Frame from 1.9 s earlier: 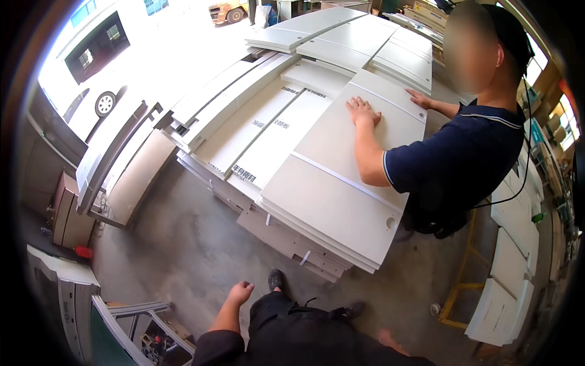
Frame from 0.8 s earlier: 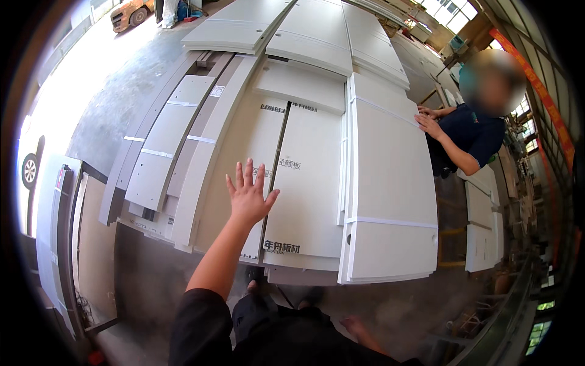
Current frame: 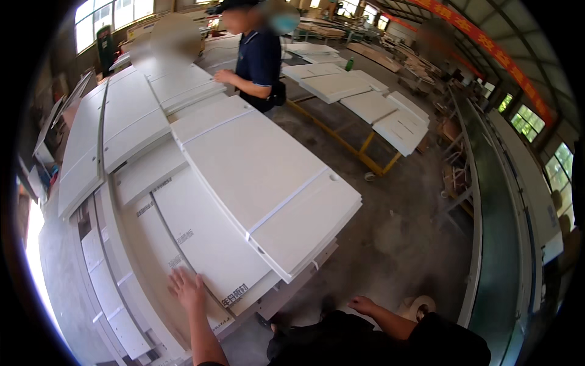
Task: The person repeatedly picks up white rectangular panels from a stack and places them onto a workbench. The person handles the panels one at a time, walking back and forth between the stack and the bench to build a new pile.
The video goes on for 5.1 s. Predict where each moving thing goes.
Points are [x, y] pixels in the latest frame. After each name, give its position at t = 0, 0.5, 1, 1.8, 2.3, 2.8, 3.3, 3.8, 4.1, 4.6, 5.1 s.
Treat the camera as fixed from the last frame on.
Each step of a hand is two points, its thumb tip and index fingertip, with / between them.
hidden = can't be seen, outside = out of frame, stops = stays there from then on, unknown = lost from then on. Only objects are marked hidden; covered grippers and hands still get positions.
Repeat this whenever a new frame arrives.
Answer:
left hand: [198, 278]/[178, 270] [256, 315]/[236, 311] [320, 283]/[315, 281] [396, 173]/[393, 174] [416, 154]/[414, 155] [421, 131]/[420, 133] [421, 131]/[417, 134] [421, 134]/[415, 136] [420, 134]/[415, 135] [420, 132]/[416, 135] [416, 130]/[413, 133]
right hand: [346, 305]/[350, 305] [382, 305]/[382, 307] [398, 287]/[396, 293] [420, 256]/[419, 260] [448, 178]/[447, 180] [440, 157]/[439, 159] [423, 124]/[423, 122] [422, 125]/[420, 124] [420, 126]/[418, 125] [420, 126]/[417, 126] [418, 121]/[417, 123]

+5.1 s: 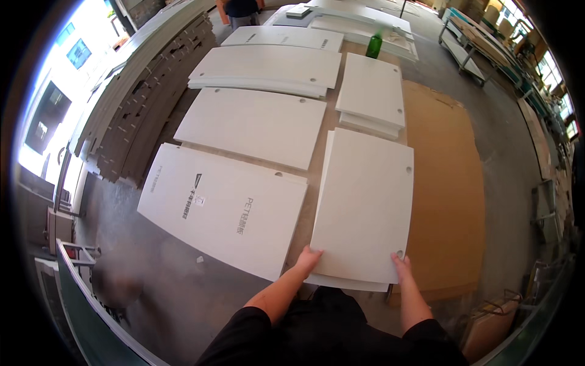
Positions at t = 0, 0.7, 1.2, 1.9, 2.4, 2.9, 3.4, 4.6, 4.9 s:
plain white panels with hinge holes: [364, 205] [366, 220] [341, 218] [145, 191] [74, 204] [59, 203] [64, 174] [75, 149] [76, 143]
left hand: [322, 251]/[315, 248] [314, 241]/[311, 254] [288, 244]/[282, 251] [130, 228]/[140, 228] [83, 245]/[89, 240] [70, 239]/[74, 236] [62, 194]/[66, 194] [74, 154]/[76, 158] [73, 163]/[75, 167]
right hand: [394, 253]/[396, 253] [395, 265]/[388, 268] [394, 241]/[384, 240] [180, 219]/[188, 212] [93, 192]/[100, 191] [71, 192]/[75, 192] [76, 169]/[79, 172] [79, 161]/[83, 163] [77, 168]/[81, 170]

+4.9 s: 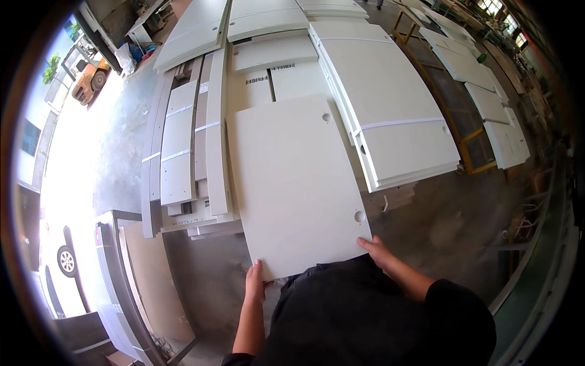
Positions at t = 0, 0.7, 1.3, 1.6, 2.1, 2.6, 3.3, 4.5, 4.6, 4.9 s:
plain white panels with hinge holes: [297, 185] [286, 147] [296, 178] [297, 175] [303, 190] [343, 156] [487, 186] [508, 173] [507, 171] [502, 162]
left hand: [258, 260]/[266, 264] [239, 212]/[244, 214] [255, 249]/[262, 254] [253, 209]/[259, 211] [252, 228]/[263, 231] [277, 228]/[281, 221] [463, 183]/[455, 178] [504, 151]/[497, 154] [502, 150]/[495, 153] [495, 141]/[487, 144]
right hand: [359, 240]/[355, 237] [339, 193]/[337, 199] [353, 227]/[349, 230] [352, 202]/[351, 208] [355, 229]/[358, 224] [401, 251]/[403, 240] [480, 254]/[473, 253] [510, 209]/[503, 213] [510, 206]/[502, 210] [508, 195]/[501, 201]

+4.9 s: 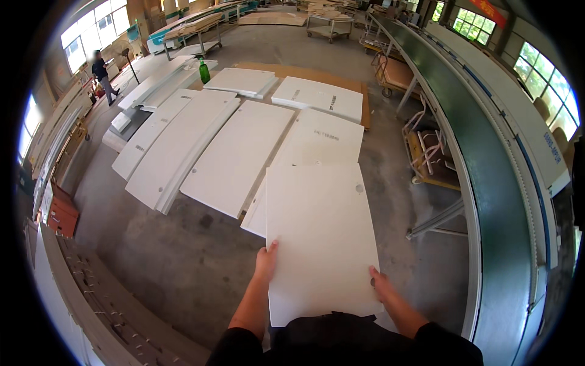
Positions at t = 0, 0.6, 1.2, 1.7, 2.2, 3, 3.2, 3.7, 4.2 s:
plain white panels with hinge holes: [320, 240] [324, 213] [373, 182] [402, 158] [384, 127] [334, 103] [326, 97] [316, 105] [318, 101]
left hand: [275, 242]/[273, 249] [276, 214]/[270, 223] [326, 195]/[326, 198] [375, 160]/[371, 171] [361, 126]/[359, 137] [344, 119]/[345, 128] [349, 115]/[349, 126] [345, 131]/[342, 144] [345, 127]/[344, 138]
right hand: [372, 269]/[370, 274] [372, 246]/[369, 253] [418, 234]/[407, 237] [433, 199]/[424, 206] [419, 144]/[415, 152] [352, 93]/[353, 99] [342, 90]/[341, 93] [347, 99]/[343, 101] [350, 97]/[348, 101]

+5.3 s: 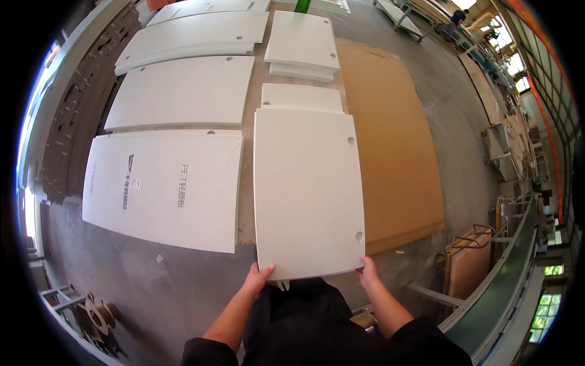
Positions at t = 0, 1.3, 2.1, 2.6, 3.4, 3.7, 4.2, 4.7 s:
plain white panels with hinge holes: [308, 192] [316, 179] [301, 164] [313, 171] [311, 168] [311, 169] [312, 170] [303, 156]
left hand: [272, 265]/[268, 262] [270, 223]/[272, 229] [285, 238]/[272, 228] [291, 249]/[282, 246] [280, 243]/[268, 233] [297, 248]/[282, 236] [301, 256]/[282, 248] [282, 244]/[264, 237]
right hand: [362, 256]/[358, 255] [367, 226]/[355, 232] [370, 185]/[368, 191] [378, 178]/[377, 182] [379, 176]/[380, 181] [382, 178]/[378, 186] [384, 197]/[375, 207] [361, 189]/[357, 195]

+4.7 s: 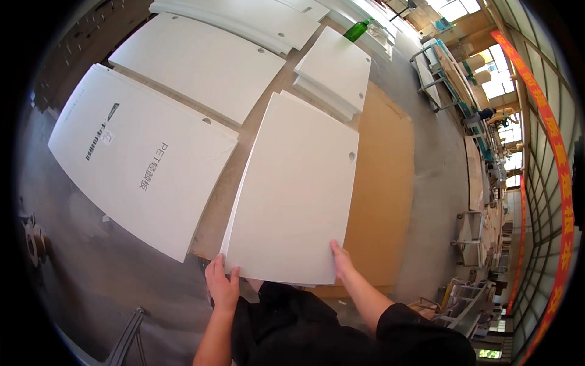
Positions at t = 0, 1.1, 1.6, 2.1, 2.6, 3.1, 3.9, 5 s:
plain white panels with hinge holes: [292, 190] [295, 199] [291, 211] [277, 210] [182, 184] [122, 208] [120, 178] [120, 178]
white panel with printed logo and sticker: [317, 119] [317, 119] [317, 119] [317, 119] [317, 119] [317, 119] [286, 193] [307, 218]
left hand: [236, 270]/[220, 257] [238, 271]/[225, 254] [230, 234]/[225, 240] [211, 222]/[202, 227] [142, 257]/[148, 261] [119, 283]/[131, 278] [170, 265]/[161, 246] [214, 247]/[203, 241]
right hand: [334, 241]/[327, 244] [335, 263]/[328, 266] [331, 268]/[321, 273] [318, 248]/[310, 250] [257, 199]/[257, 204] [165, 185]/[176, 184] [302, 271]/[315, 267] [306, 291]/[307, 288]

